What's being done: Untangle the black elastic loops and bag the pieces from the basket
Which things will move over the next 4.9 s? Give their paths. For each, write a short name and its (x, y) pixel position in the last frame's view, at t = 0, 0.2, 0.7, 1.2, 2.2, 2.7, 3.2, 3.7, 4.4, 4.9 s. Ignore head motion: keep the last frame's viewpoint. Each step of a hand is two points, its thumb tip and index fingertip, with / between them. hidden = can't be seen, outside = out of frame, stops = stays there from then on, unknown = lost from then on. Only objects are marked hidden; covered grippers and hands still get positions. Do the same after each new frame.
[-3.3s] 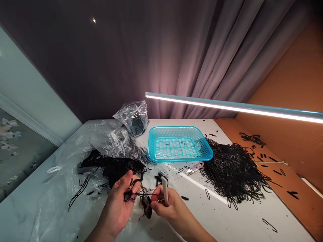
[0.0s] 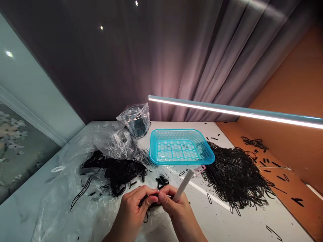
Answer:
white stick-shaped tool: (183, 186) (179, 185) (189, 173) (184, 177) (156, 198) (172, 196) (172, 188) (167, 192) (156, 187) (172, 192)
tangled bunch of black elastic loops: (149, 203) (153, 201) (152, 203) (147, 200) (137, 205) (138, 206) (140, 204) (144, 202) stops
left hand: (157, 197)/(158, 198) (156, 200)/(156, 209) (156, 203)/(151, 219) (145, 181)/(141, 195) (133, 183)/(124, 197) (134, 189)/(123, 203) (140, 188)/(145, 187) (151, 189)/(146, 200) (147, 192)/(146, 206) (149, 190)/(143, 204)
right hand: (160, 193)/(160, 201) (159, 196)/(161, 204) (173, 178)/(172, 188) (173, 185)/(170, 190) (144, 204)/(137, 205) (145, 207)/(148, 201) (150, 200)/(150, 205) (152, 197)/(152, 203) (150, 196)/(156, 201) (154, 195)/(154, 200)

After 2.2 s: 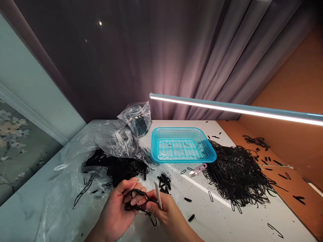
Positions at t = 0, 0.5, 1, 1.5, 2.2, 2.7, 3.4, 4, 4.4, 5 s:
white stick-shaped tool: (158, 196) (174, 194) (174, 186) (169, 190) (158, 185) (174, 190) (162, 225) (170, 180) (168, 177) (168, 183)
tangled bunch of black elastic loops: (140, 202) (140, 203) (142, 202) (147, 199) (147, 200) (149, 200) (142, 195) (143, 195) (143, 197) (144, 199)
left hand: (135, 181)/(127, 195) (137, 187)/(126, 200) (142, 186)/(147, 185) (153, 187)/(149, 197) (149, 190)/(148, 204) (152, 188)/(146, 202) (138, 176)/(138, 183) (139, 177)/(143, 184) (144, 184)/(152, 186) (145, 181)/(143, 191)
right hand: (147, 202)/(139, 203) (148, 205)/(151, 199) (153, 198)/(153, 203) (154, 195)/(154, 200) (152, 194)/(158, 199) (156, 192)/(156, 198) (155, 202)/(145, 195) (151, 188)/(153, 198) (152, 186)/(155, 196) (151, 191)/(150, 197)

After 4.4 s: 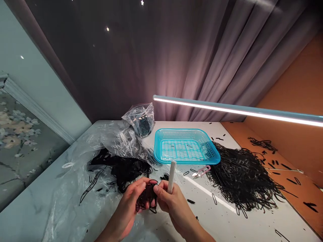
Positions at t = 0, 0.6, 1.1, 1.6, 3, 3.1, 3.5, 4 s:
white stick-shaped tool: (172, 177) (172, 184) (168, 183) (171, 179) (167, 213) (163, 232) (173, 193) (166, 198)
left hand: (148, 183)/(155, 186) (149, 180)/(147, 190) (147, 178)/(145, 188) (143, 179)/(145, 177) (155, 189)/(153, 200) (152, 186)/(151, 197) (146, 185)/(145, 195) (152, 189)/(149, 191)
right hand: (155, 186)/(158, 196) (154, 191)/(154, 197) (150, 199)/(152, 185) (155, 192)/(156, 192) (152, 202)/(151, 202) (154, 207)/(148, 211) (167, 193)/(161, 187) (161, 200)/(159, 199)

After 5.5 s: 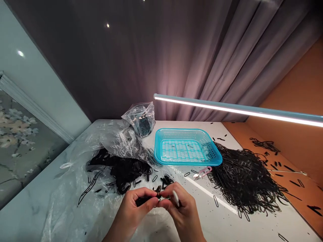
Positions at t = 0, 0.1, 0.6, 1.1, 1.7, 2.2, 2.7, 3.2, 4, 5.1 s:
white stick-shaped tool: (176, 198) (173, 213) (192, 197) (176, 198) (177, 188) (177, 189) (167, 195) (178, 188) (178, 194) (176, 198)
tangled bunch of black elastic loops: (150, 197) (150, 196) (146, 192) (147, 195) (147, 195) (141, 181) (144, 195) (149, 200) stops
left hand: (158, 196)/(159, 200) (159, 194)/(159, 202) (152, 188)/(150, 191) (157, 193)/(148, 199) (154, 194)/(147, 201) (143, 181)/(140, 179) (147, 186)/(148, 186) (150, 188)/(148, 201) (157, 203)/(146, 198) (160, 203)/(143, 204)
right hand: (161, 196)/(161, 199) (159, 201)/(158, 202) (167, 198)/(167, 199) (157, 201)/(162, 206) (160, 196)/(162, 199) (161, 203)/(158, 200) (174, 200)/(166, 189) (164, 196)/(162, 198) (165, 198)/(161, 202) (161, 200)/(157, 197)

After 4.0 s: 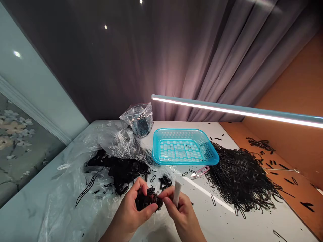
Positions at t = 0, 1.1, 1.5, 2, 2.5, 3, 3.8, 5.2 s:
white stick-shaped tool: (177, 194) (174, 198) (169, 230) (180, 189) (177, 183) (169, 189) (183, 193) (170, 196)
tangled bunch of black elastic loops: (148, 200) (147, 199) (148, 204) (149, 202) (147, 202) (144, 195) (144, 203) (153, 200)
left hand: (156, 203)/(144, 198) (158, 202)/(142, 204) (157, 211)/(144, 209) (152, 194)/(145, 199) (150, 192)/(143, 200) (151, 182)/(143, 190) (149, 193)/(146, 196) (164, 195)/(160, 204)
right hand: (163, 197)/(160, 201) (159, 200)/(156, 196) (155, 214)/(152, 215) (162, 200)/(159, 205) (163, 191)/(159, 203) (156, 210)/(156, 206) (165, 208)/(167, 206) (168, 201)/(172, 208)

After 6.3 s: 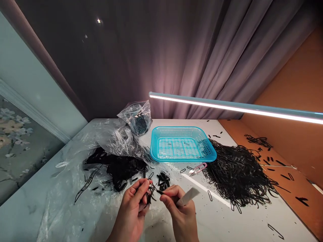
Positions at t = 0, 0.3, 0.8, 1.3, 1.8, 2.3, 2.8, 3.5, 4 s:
white stick-shaped tool: (187, 197) (191, 190) (179, 191) (171, 190) (183, 181) (179, 187) (173, 189) (165, 191) (169, 181)
tangled bunch of black elastic loops: (149, 194) (145, 197) (147, 198) (144, 203) (145, 204) (139, 190) (143, 200) (143, 200) (143, 196)
left hand: (147, 179)/(146, 180) (146, 183)/(146, 187) (158, 194)/(159, 198) (154, 197)/(154, 210) (156, 199)/(156, 210) (142, 178)/(143, 187) (144, 182)/(146, 189) (145, 180)/(142, 193) (153, 190)/(153, 197)
right hand: (164, 195)/(165, 200) (166, 194)/(168, 196) (160, 198)/(162, 201) (154, 209)/(158, 212) (160, 192)/(163, 192) (158, 197)/(160, 194) (164, 195)/(160, 196) (153, 200)/(156, 200) (154, 193)/(157, 188)

